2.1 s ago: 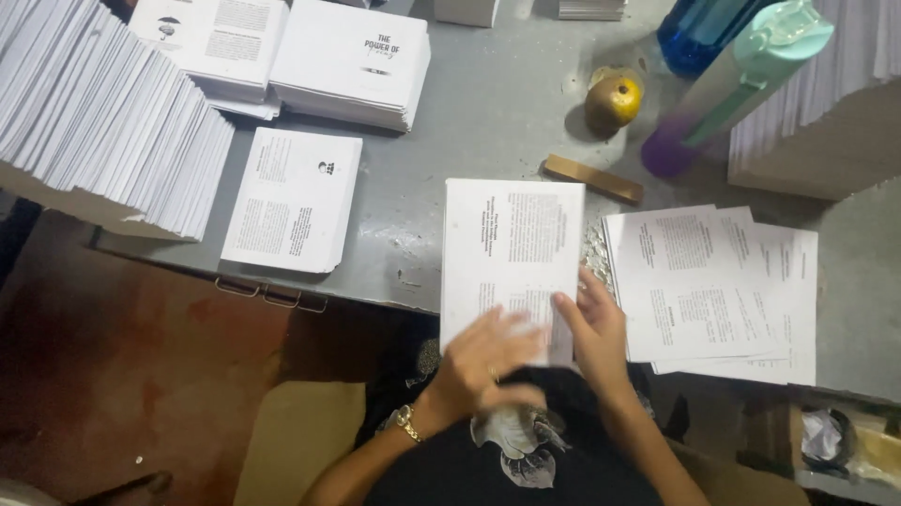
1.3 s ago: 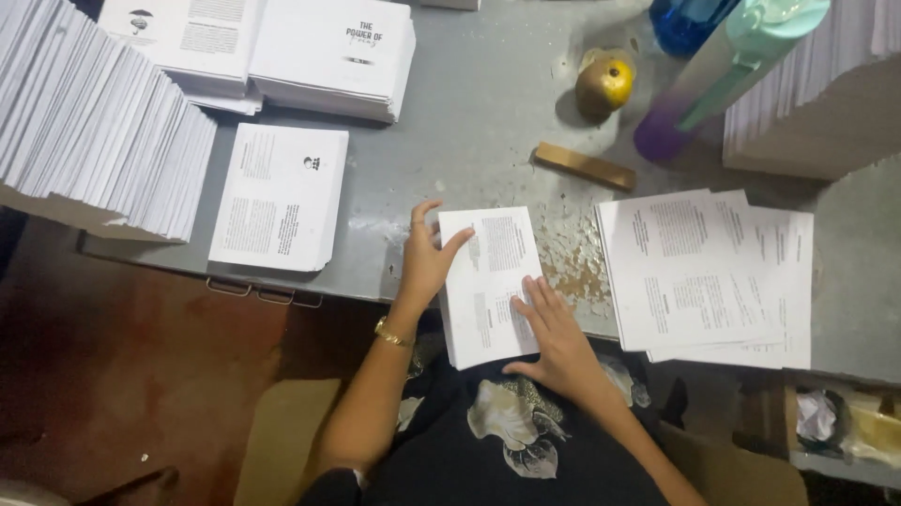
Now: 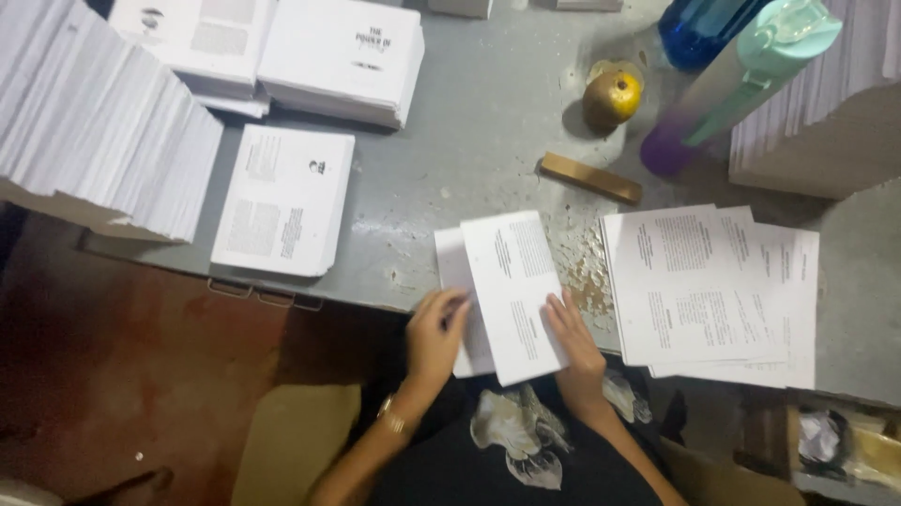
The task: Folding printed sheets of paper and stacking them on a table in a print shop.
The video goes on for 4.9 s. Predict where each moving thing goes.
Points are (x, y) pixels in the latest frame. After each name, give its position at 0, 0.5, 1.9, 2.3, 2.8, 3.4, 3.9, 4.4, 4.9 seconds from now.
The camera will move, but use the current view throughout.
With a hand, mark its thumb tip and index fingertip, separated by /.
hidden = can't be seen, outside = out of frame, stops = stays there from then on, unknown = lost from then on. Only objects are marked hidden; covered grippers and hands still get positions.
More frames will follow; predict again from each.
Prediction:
folded printed sheet: (507, 297) (500, 307) (504, 305) (496, 315) stops
left hand: (469, 311)/(463, 292) (472, 337)/(472, 314) (456, 324)/(447, 321) (455, 330)/(441, 316) (458, 328)/(449, 310) (456, 331)/(444, 314) (454, 334)/(442, 323) (455, 329)/(443, 322) (455, 330)/(439, 329)
right hand: (550, 331)/(541, 310) (541, 340)/(532, 318) (552, 323)/(564, 299) (549, 327)/(558, 315) (556, 333)/(564, 323) (563, 325)/(564, 319) (543, 329)/(552, 315) (544, 323)/(554, 306) (558, 320)/(552, 304)

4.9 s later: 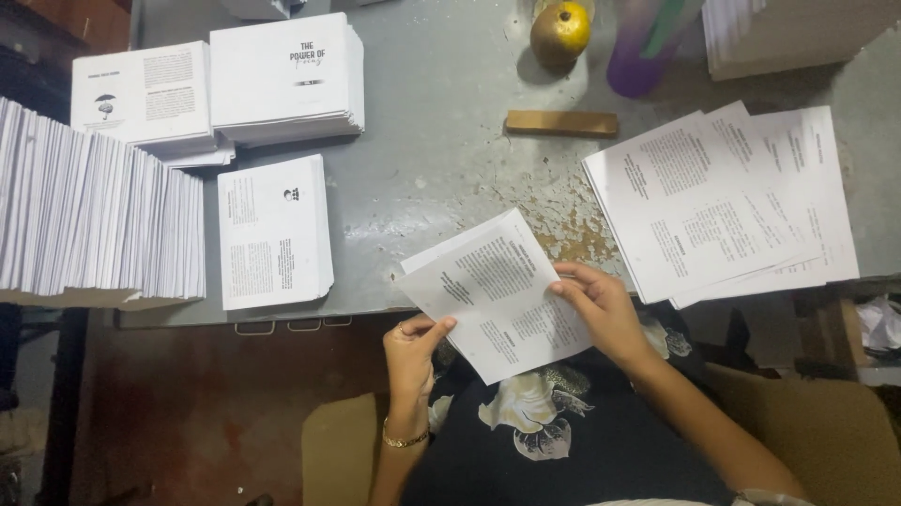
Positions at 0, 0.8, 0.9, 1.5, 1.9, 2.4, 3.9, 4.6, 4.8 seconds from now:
folded printed sheet: (497, 297) (497, 292) (496, 294) (494, 315) (486, 314) (478, 275) (455, 230) stops
left hand: (459, 319)/(443, 322) (455, 315)/(438, 318) (455, 315)/(437, 317) (454, 317)/(436, 317) (447, 319)/(430, 322) (442, 287)/(421, 286) (419, 236)/(392, 228) (476, 247)/(496, 238) (478, 248)/(496, 240)
right hand: (551, 285)/(542, 269) (542, 292)/(545, 272) (542, 294)/(545, 274) (550, 326)/(553, 313) (549, 322)/(550, 312) (542, 267)/(543, 261) (506, 219)/(511, 212) stops

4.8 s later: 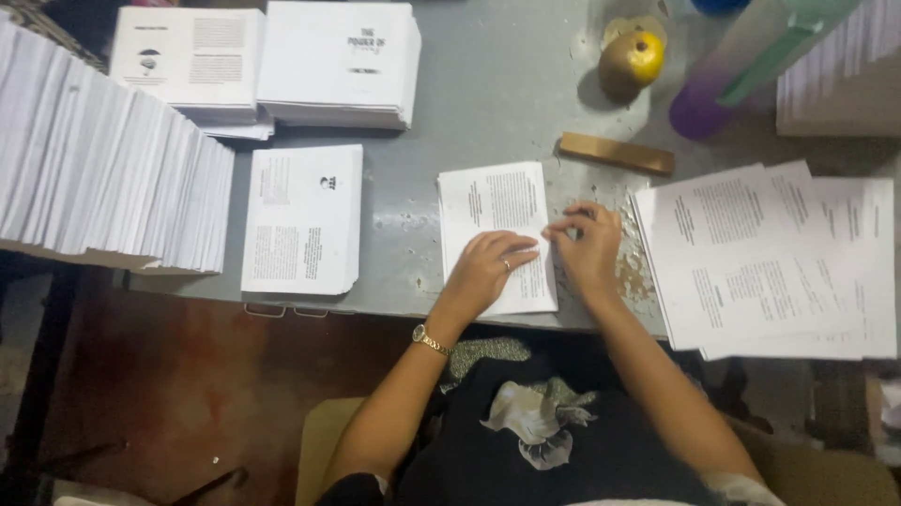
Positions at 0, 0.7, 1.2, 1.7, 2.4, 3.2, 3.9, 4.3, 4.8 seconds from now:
folded printed sheet: (497, 239) (495, 241) (496, 243) (494, 243) (487, 252) (483, 257) stops
wooden folding stick: (615, 153) (615, 153) (605, 153) (590, 249) (571, 253) (614, 227) (626, 214) stops
left hand: (517, 261)/(537, 256) (523, 266)/(535, 259) (520, 270)/(526, 243) (520, 270)/(513, 233) (513, 278)/(506, 238) (510, 301)/(518, 257) (513, 293)/(519, 268) stops
right hand: (546, 234)/(554, 230) (546, 235)/(554, 229) (586, 171)/(594, 152) (571, 268)/(546, 249) (553, 255)/(527, 250) (600, 223)/(575, 214) (564, 187)/(534, 177) (564, 189)/(536, 188) (585, 190)/(583, 162)

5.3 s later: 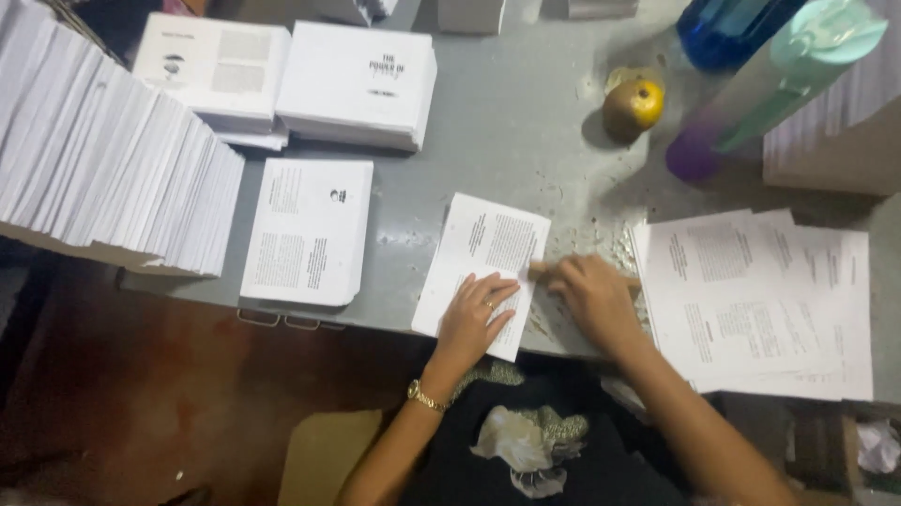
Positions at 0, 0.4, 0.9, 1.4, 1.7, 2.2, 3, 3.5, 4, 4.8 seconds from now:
folded printed sheet: (481, 277) (481, 278) (496, 310) (759, 277) (742, 287) (746, 298) hidden hidden hidden hidden
wooden folding stick: (584, 278) (605, 200) (598, 207) stops
small stack of folded printed sheets: (753, 304) (753, 304) (753, 304) (753, 304) (753, 304) (745, 301) (717, 385) (670, 333) (635, 328) (771, 283)
left hand: (513, 311)/(521, 287) (511, 312)/(519, 285) (456, 313)/(454, 295) (359, 298)/(363, 285) (385, 306)/(393, 293) (660, 335)/(636, 285) (634, 395)/(644, 360) (601, 375)/(587, 325) (602, 366)/(579, 294) (586, 353)/(596, 334)
right hand: (546, 282)/(556, 272) (576, 196)/(583, 173) (544, 373)/(520, 344) (759, 390)/(762, 324) (742, 352)/(748, 313) (771, 310)/(844, 296) (732, 426)/(747, 416) (689, 387)/(702, 371) (706, 375)/(787, 306) (821, 325)/(831, 322)

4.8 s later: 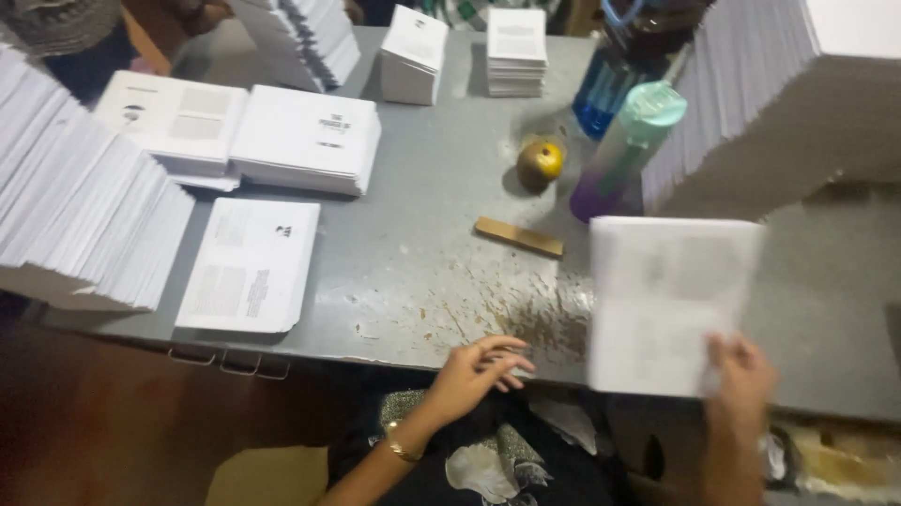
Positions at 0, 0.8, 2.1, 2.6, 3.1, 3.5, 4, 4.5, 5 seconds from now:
small stack of folded printed sheets: (673, 305) hidden (697, 319) stops
folded printed sheet: hidden hidden (407, 310) (416, 322) (415, 325) (424, 310) (463, 303) (435, 305) (444, 331)
left hand: (513, 357)/(523, 341) (239, 282)/(186, 277) (452, 366)/(455, 341) (435, 324)/(425, 304) (379, 272)/(363, 257) (454, 316)/(452, 296) (481, 318)/(472, 292) (462, 314)/(454, 270) (443, 342)/(440, 331)

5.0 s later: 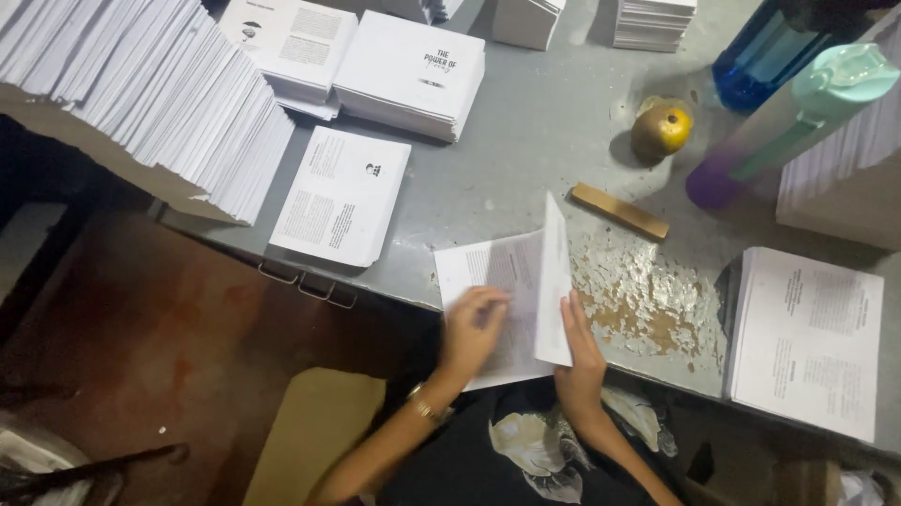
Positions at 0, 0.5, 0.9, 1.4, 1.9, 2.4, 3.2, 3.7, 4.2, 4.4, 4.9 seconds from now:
folded printed sheet: (514, 299) (511, 306) (515, 314) (530, 319) (533, 327) (529, 347) (529, 340) (541, 299) (536, 289) (536, 277) (520, 253)
left hand: (511, 311)/(509, 299) (469, 322)/(470, 306) (487, 309)/(478, 304) (499, 321)/(485, 316) (491, 325)/(487, 317) (484, 337)/(483, 341) (483, 332)/(474, 343) (502, 298)/(484, 289) (499, 274)/(486, 265) (495, 265)/(479, 252) (488, 248)/(479, 225)
right hand: (561, 332)/(560, 302) (548, 346)/(537, 323) (539, 361)/(513, 334) (559, 337)/(585, 310) (587, 351)/(591, 331) (597, 379)/(599, 381) (601, 371)/(605, 380) (597, 316)/(602, 313) (584, 296)/(589, 294) (577, 291)/(586, 283) (562, 265)/(570, 261)

